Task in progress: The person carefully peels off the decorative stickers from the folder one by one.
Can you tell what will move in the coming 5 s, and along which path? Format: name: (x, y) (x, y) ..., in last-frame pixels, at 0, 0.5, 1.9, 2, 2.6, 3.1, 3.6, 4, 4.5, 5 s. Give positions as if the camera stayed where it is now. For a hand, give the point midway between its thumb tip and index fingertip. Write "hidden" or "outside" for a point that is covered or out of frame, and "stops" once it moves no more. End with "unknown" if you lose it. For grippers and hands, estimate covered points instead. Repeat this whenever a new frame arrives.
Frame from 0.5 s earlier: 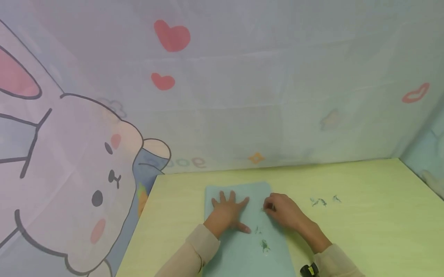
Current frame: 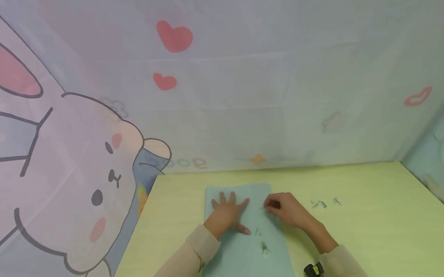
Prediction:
small green plant sticker: (264, 209) (283, 199) (303, 200) (303, 200) hidden hidden (302, 201) stops
right hand: (262, 204) (279, 197) (300, 196) (299, 196) (288, 194) (267, 200) (258, 219) (256, 223) stops

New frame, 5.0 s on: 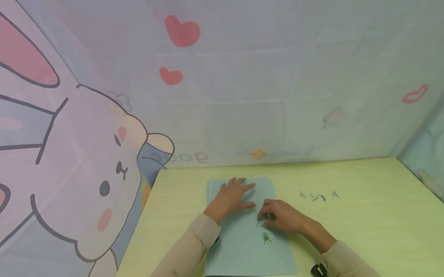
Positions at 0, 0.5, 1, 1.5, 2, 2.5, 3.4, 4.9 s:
pale green sprig sticker: (260, 224) (260, 224) (260, 224) (260, 224) (260, 224) (260, 224) (260, 224) (303, 199)
left hand: (252, 192) (260, 191) stops
right hand: (257, 217) (257, 217) (257, 217) (258, 217) (256, 215) (257, 216) (255, 215) (298, 195)

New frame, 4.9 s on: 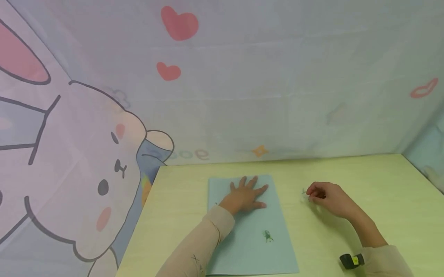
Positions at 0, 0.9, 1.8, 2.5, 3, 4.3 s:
right hand: (301, 193) (301, 198) (283, 201) (263, 222) stops

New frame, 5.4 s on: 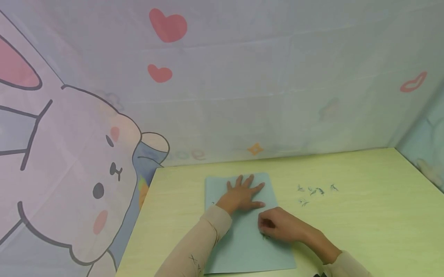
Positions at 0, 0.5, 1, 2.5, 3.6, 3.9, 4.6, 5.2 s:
dark green leafy sticker: (265, 234) (267, 234) (274, 228) (317, 200) stops
right hand: (257, 224) (262, 222) (266, 216) (310, 194) (308, 192) (306, 189) (293, 182) (278, 178)

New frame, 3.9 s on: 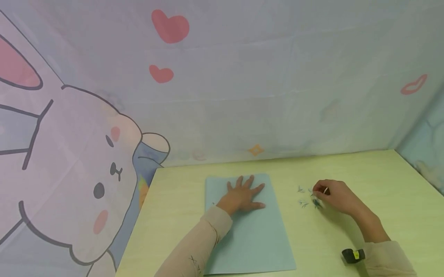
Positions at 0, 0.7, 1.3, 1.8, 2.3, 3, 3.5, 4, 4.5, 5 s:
light blue folder: (244, 220) (244, 220) (244, 220) (244, 220) (244, 220) (244, 220) (244, 220) (236, 213) (238, 208) (239, 194)
right hand: (306, 190) (293, 184) (278, 179) (276, 180) (266, 191) (252, 213) (251, 218) (251, 214) (252, 210) (256, 196)

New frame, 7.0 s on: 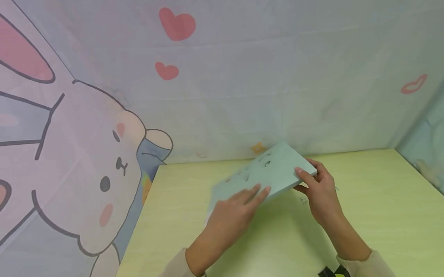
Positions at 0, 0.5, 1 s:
light blue folder: (259, 182) (246, 198) (245, 208)
left hand: (258, 194) (252, 209) (245, 225)
right hand: (291, 162) (282, 179) (272, 197)

